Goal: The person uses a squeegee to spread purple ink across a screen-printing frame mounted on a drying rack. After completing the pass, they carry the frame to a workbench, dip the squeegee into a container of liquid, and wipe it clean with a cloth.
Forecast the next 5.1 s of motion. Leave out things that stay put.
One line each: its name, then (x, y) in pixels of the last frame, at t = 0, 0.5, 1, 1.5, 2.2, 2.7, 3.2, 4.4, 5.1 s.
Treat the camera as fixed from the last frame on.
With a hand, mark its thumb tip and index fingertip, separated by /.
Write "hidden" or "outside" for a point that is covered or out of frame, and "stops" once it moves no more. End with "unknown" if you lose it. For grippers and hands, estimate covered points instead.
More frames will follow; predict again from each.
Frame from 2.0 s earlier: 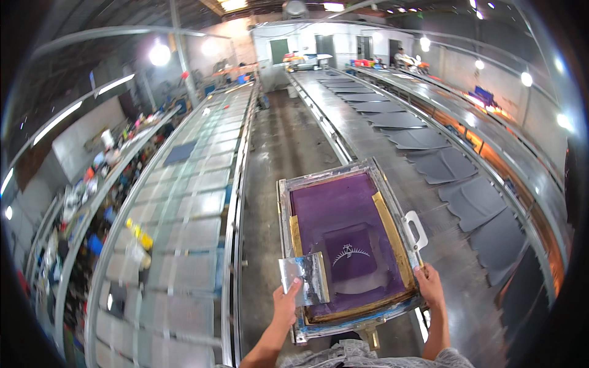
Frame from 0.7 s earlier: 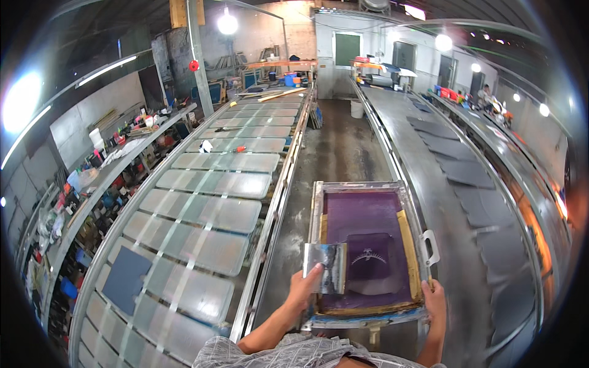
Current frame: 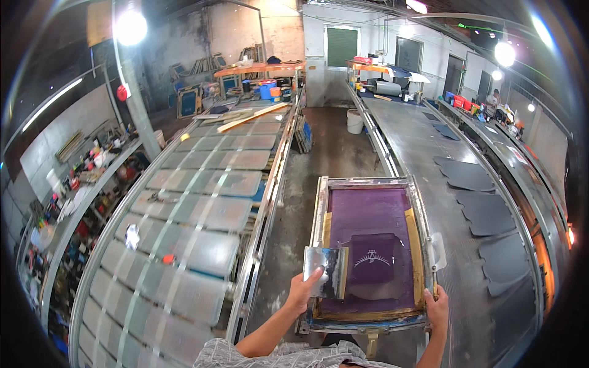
purple screen-printing frame: (370, 250) (353, 144) (343, 102) (334, 90) (325, 76) (299, 74) (272, 74) (197, 96) (169, 111)
metal-handled squeegee: (326, 272) (328, 159) (326, 114) (321, 100) (317, 82) (296, 79) (269, 78) (198, 96) (168, 111)
left hand: (320, 267)/(323, 272) (325, 155)/(327, 161) (324, 111)/(325, 116) (319, 98)/(320, 101) (316, 80)/(316, 82) (295, 78)/(295, 81) (269, 77)/(269, 80) (198, 95)/(198, 98) (167, 110)/(168, 113)
right hand: (427, 290)/(429, 286) (394, 159)/(397, 160) (369, 110)/(372, 111) (353, 93)/(357, 95) (340, 78)/(341, 80) (313, 73)/(313, 74) (283, 73)/(283, 75) (202, 91)/(202, 94) (177, 105)/(177, 107)

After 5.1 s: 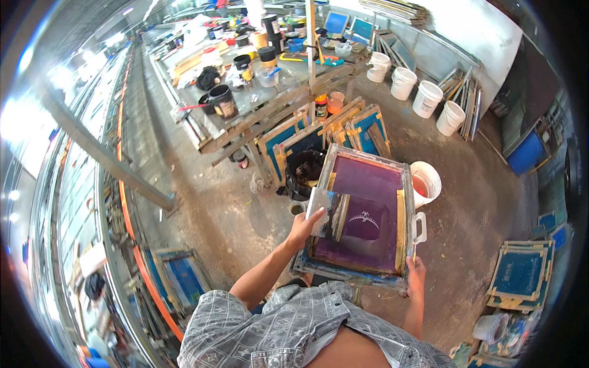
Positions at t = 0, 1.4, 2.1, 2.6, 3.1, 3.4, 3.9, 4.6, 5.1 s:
purple screen-printing frame: (363, 215) (346, 110) stops
metal-handled squeegee: (329, 214) (347, 124) (391, 122) (391, 123) (378, 112) (348, 111) (339, 120) (359, 133) (351, 137)
clear plastic tub with blue spatula: (268, 76) (268, 76) (266, 79) (281, 69) (301, 59) (299, 90) (292, 105) (309, 116) (322, 109)
left hand: (322, 209)/(324, 214) (346, 128)/(340, 125) (275, 93)/(252, 93) (288, 88)/(270, 80) (283, 73)/(291, 68) (275, 101)/(283, 100) (274, 115)/(284, 117) (284, 124)/(298, 126) (302, 120)/(314, 121)
right hand: (408, 256)/(409, 254) (379, 123)/(383, 119) (391, 124)/(392, 125) (388, 127)/(392, 126) (377, 114)/(381, 113) (355, 113)/(353, 109) (345, 121)/(340, 118) (368, 131)/(364, 126) (357, 143)/(357, 136)

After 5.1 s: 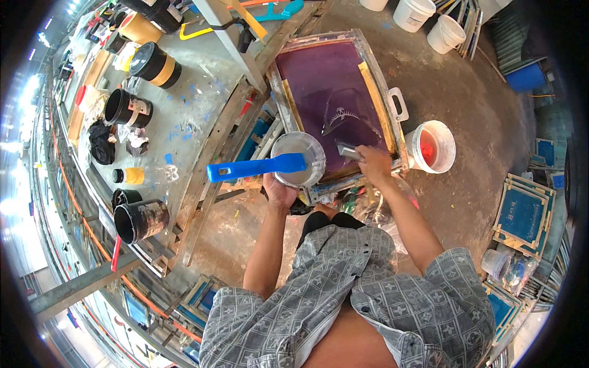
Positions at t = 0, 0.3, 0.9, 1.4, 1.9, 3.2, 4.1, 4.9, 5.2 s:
metal-handled squeegee: (349, 151) (389, 121) (413, 135) (397, 120) (397, 125) (394, 124) (405, 124) (380, 130) (363, 123)
clear plastic tub with blue spatula: (297, 160) (315, 134) (357, 113) (340, 120) (330, 121) (311, 139) (341, 120) (330, 129) (301, 165)
left hand: (264, 162)/(284, 150) (283, 130)/(300, 119) (321, 107)/(350, 99) (297, 117)/(329, 105) (291, 118)/(325, 106) (280, 136)/(298, 126) (300, 115)/(330, 103) (294, 126)/(329, 118) (258, 166)/(287, 153)
right hand: (360, 160)/(359, 149) (393, 134)/(398, 125) (410, 140)/(418, 128) (404, 129)/(409, 119) (387, 133)/(400, 121) (395, 135)/(400, 125) (417, 139)/(416, 123) (390, 136)/(392, 132) (378, 127)/(373, 118)

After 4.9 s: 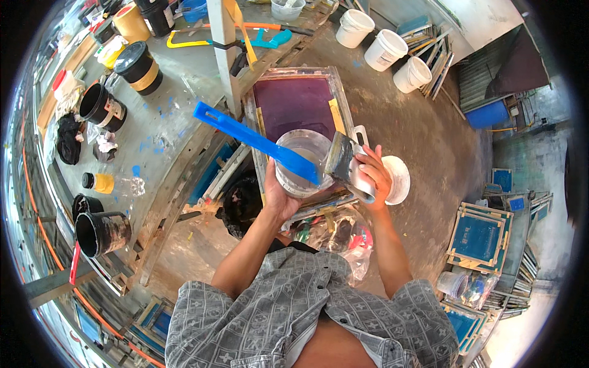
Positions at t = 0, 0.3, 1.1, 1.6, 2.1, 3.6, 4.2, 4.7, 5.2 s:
metal-handled squeegee: (349, 167) (329, 158) (313, 193) (301, 187) (307, 188) (394, 168) (390, 150) (366, 160) (324, 181)
clear plastic tub with blue spatula: (305, 163) (272, 196) (248, 202) (240, 209) (240, 205) (329, 145) (316, 158) (311, 155) (257, 190)
left hand: (269, 156)/(301, 151) (228, 191)/(258, 181) (209, 203)/(233, 190) (203, 214)/(224, 197) (207, 210)/(226, 195) (293, 138)/(323, 130) (275, 149)/(305, 139) (271, 149)/(305, 139) (213, 191)/(243, 177)
right hand: (357, 172)/(359, 168) (342, 163)/(339, 154) (323, 200)/(316, 194) (309, 189)/(300, 177) (313, 188)/(305, 178) (393, 174)/(404, 164) (387, 156)/(399, 147) (368, 168)/(379, 159) (333, 181)/(322, 168)

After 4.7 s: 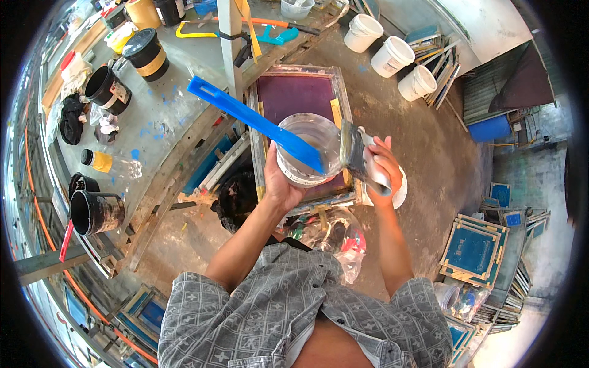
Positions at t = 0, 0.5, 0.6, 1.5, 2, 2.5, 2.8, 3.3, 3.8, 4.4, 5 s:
metal-handled squeegee: (363, 158) (320, 179) (317, 182) (319, 149) (381, 147) (366, 163) (367, 144) (366, 151) (339, 137) (319, 134) (308, 159)
clear plastic tub with blue spatula: (308, 149) (252, 181) (242, 183) (251, 171) (306, 144) (314, 142) (300, 146) (302, 142) (282, 157) (219, 195) (252, 175)
left hand: (269, 140)/(304, 133) (209, 178)/(239, 167) (205, 183)/(233, 170) (218, 167)/(239, 158) (275, 134)/(298, 130) (280, 133)/(309, 127) (258, 140)/(291, 130) (263, 135)/(298, 129) (240, 152)/(273, 143) (185, 200)/(209, 185) (218, 171)/(238, 162)
right hand: (364, 166)/(376, 158) (330, 180)/(320, 166) (325, 184)/(315, 171) (328, 154)/(324, 135) (376, 154)/(386, 140) (368, 171)/(378, 161) (379, 151)/(381, 140) (359, 159)/(369, 150) (352, 147)/(354, 133) (334, 141)/(326, 129) (310, 174)/(316, 169)

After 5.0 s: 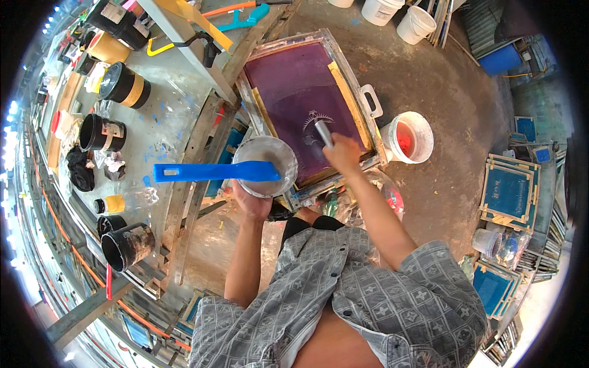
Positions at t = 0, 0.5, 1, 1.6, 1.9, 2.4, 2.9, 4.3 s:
metal-handled squeegee: (320, 132) (368, 106) (388, 128) (384, 98) (370, 113) (323, 128) (321, 155) (374, 119)
clear plastic tub with blue spatula: (264, 167) (299, 130) (327, 114) (306, 121) (306, 118) (263, 154) (236, 187) (318, 118)
left hand: (229, 173)/(247, 157) (267, 128)/(290, 120) (289, 113)/(318, 100) (264, 124)/(293, 108) (263, 121)/(297, 104) (222, 166)/(245, 145) (206, 203)/(225, 180) (277, 117)/(307, 104)
right hand: (326, 148)/(331, 141) (374, 122)/(377, 110) (383, 135)/(389, 120) (379, 113)/(384, 102) (364, 123)/(374, 109) (341, 127)/(334, 118) (334, 159)/(325, 153) (383, 133)/(382, 117)

